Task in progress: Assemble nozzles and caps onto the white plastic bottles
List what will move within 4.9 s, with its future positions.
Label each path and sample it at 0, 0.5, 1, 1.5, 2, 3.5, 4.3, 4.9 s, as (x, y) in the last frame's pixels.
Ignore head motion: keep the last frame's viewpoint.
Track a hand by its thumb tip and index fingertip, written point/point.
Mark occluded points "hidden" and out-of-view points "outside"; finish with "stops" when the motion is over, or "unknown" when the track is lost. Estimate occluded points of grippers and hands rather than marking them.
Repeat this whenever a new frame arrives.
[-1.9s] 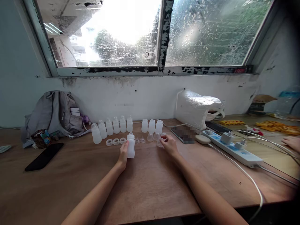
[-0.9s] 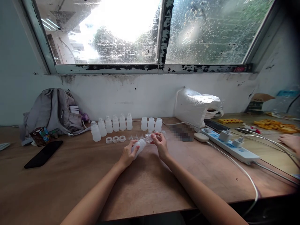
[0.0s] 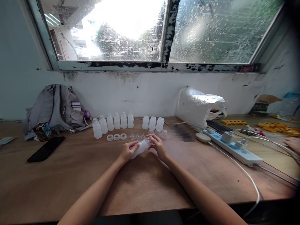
white plastic bottle with nozzle: (140, 148) (142, 153) (142, 154) (142, 152) (141, 151) (137, 144) (135, 117) (138, 120)
clear dome cap: (148, 142) (154, 151) (154, 152) (153, 149) (151, 150) (145, 139) (138, 109) (139, 113)
left hand: (139, 144)/(141, 142) (142, 151)/(144, 148) (143, 151)/(145, 148) (142, 149)/(144, 146) (142, 150)/(144, 145) (139, 146)/(137, 138) (125, 134)/(125, 127) (125, 136)/(126, 131)
right hand: (151, 137)/(148, 137) (152, 135)/(148, 144) (152, 135)/(147, 147) (152, 135)/(145, 143) (146, 140)/(143, 146) (141, 131)/(143, 140) (137, 112)/(140, 108) (139, 114)/(140, 112)

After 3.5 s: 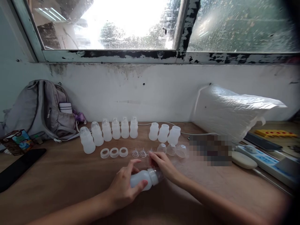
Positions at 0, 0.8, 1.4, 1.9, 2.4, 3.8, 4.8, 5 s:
white plastic bottle with nozzle: (142, 181) (140, 130) (143, 130) (142, 130) (141, 130) (143, 135) stops
clear dome cap: (157, 175) (145, 118) (145, 121) (143, 121) (142, 122) (143, 125) stops
white screw ring: (123, 152) (123, 152) (123, 151) (124, 152) (125, 150) (138, 173) (142, 176) (144, 176)
clear silicone nozzle: (135, 153) (135, 153) (135, 153) (135, 153) (135, 153) (148, 166) (145, 171) (146, 171)
left hand: (145, 181)/(142, 163) (124, 154)/(123, 141) (124, 154)/(125, 146) (125, 155)/(126, 150) (123, 154)/(126, 150) (143, 184)/(142, 170) (145, 180)/(144, 176) (144, 176)/(144, 167)
right hand: (149, 151)/(151, 166) (143, 120)/(146, 114) (144, 121)/(145, 118) (143, 121)/(144, 117) (142, 125)/(141, 121) (149, 176)/(146, 166) (147, 182)/(143, 173) (148, 178)/(147, 175)

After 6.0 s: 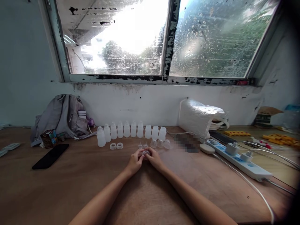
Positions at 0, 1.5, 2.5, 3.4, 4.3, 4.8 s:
white screw ring: (145, 153) (146, 154) (143, 154) (133, 147) stops
clear silicone nozzle: (146, 153) (147, 153) (143, 151) (130, 147) stops
white plastic bottle: (148, 132) (148, 132) (148, 132) (148, 131) (140, 154) (141, 150)
left hand: (145, 156)/(146, 150) (145, 157)/(148, 153) (142, 153)/(141, 148) (132, 146)/(131, 145) (128, 142)/(131, 149) (132, 143)/(133, 149)
right hand: (146, 154)/(144, 151) (147, 155)/(147, 153) (146, 157)/(144, 148) (151, 128)/(149, 123) (145, 152)/(143, 147) (141, 157)/(142, 145)

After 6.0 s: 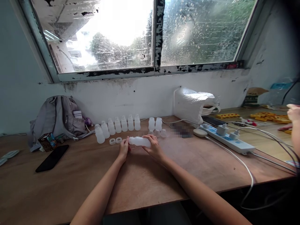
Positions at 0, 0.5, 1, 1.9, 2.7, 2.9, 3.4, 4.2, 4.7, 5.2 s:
white screw ring: (131, 141) (132, 141) (133, 141) (131, 143) (131, 145) (132, 143) (132, 147) (136, 135) (132, 133) (135, 133)
white plastic bottle: (142, 142) (143, 141) (143, 141) (140, 145) (139, 150) (140, 146) (139, 150) (140, 144) (132, 143) (136, 143)
left hand: (129, 137)/(130, 143) (131, 141)/(131, 138) (131, 139)/(131, 140) (130, 137)/(132, 139) (132, 139)/(132, 136) (132, 137)/(132, 136) (133, 140)/(132, 139) (138, 140)/(140, 139) (130, 136)/(135, 138) (138, 142)/(134, 137)
right hand: (144, 146)/(143, 138) (144, 144)/(146, 136) (144, 142)/(147, 136) (143, 149)/(143, 142) (140, 146)/(136, 150) (138, 151)/(138, 146) (136, 157)/(138, 151) (141, 144)/(139, 143) (154, 136)/(153, 129) (150, 135)/(152, 132)

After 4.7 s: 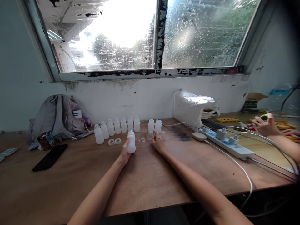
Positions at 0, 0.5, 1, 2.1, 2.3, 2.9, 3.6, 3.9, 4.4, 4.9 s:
white screw ring: (131, 135) (134, 135) (146, 142) (144, 145) (145, 147) (144, 148) (145, 152) (146, 152) (144, 146) (152, 126)
clear silicone nozzle: (131, 131) (134, 131) (150, 140) (149, 144) (149, 146) (147, 148) (149, 152) (150, 153) (148, 146) (156, 126)
white plastic bottle: (131, 145) (134, 145) (139, 147) (135, 146) (136, 147) (135, 148) (136, 150) (137, 150) (135, 146) (144, 126)
clear dome cap: (150, 136) (150, 139) (152, 137) (150, 144) (150, 146) (148, 148) (151, 152) (151, 153) (149, 146) (157, 126)
left hand: (129, 138)/(134, 140) (137, 144)/(133, 139) (140, 147)/(137, 143) (134, 144)/(132, 140) (134, 144)/(132, 141) (132, 141)/(131, 143) (135, 143)/(133, 145) (135, 143)/(133, 145) (133, 141)/(131, 141) (133, 143)/(128, 137)
right hand: (153, 138)/(152, 131) (150, 137)/(152, 134) (154, 132)/(154, 134) (150, 134)/(147, 140) (147, 136)/(143, 142) (145, 139)/(141, 144) (148, 136)/(145, 146) (149, 136)/(145, 146) (147, 136)/(146, 141) (156, 125)/(156, 122)

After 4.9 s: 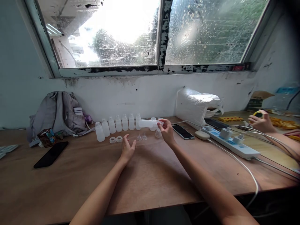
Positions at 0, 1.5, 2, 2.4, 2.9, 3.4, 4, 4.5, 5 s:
white screw ring: (155, 124) (145, 118) stops
clear silicone nozzle: (159, 124) (145, 115) stops
clear dome cap: (160, 124) (145, 116) stops
white screw ring: (119, 139) (127, 144) (133, 142) (136, 144) (136, 145) (137, 144) (139, 144) stops
clear silicone nozzle: (144, 137) (144, 137) (143, 139) (138, 143) (137, 144) (138, 143) (140, 143) stops
left hand: (134, 141)/(129, 135) (131, 145)/(130, 143) (135, 143)/(135, 143) (135, 140)/(135, 142) (134, 140)/(135, 141) (136, 141)/(137, 140) (139, 143)/(141, 142) stops
right hand: (158, 123)/(158, 120) (144, 125)/(143, 124) (145, 141)/(142, 136) (140, 146)/(135, 140) (140, 147)/(134, 141) (139, 143)/(139, 139) (140, 144)/(141, 144) stops

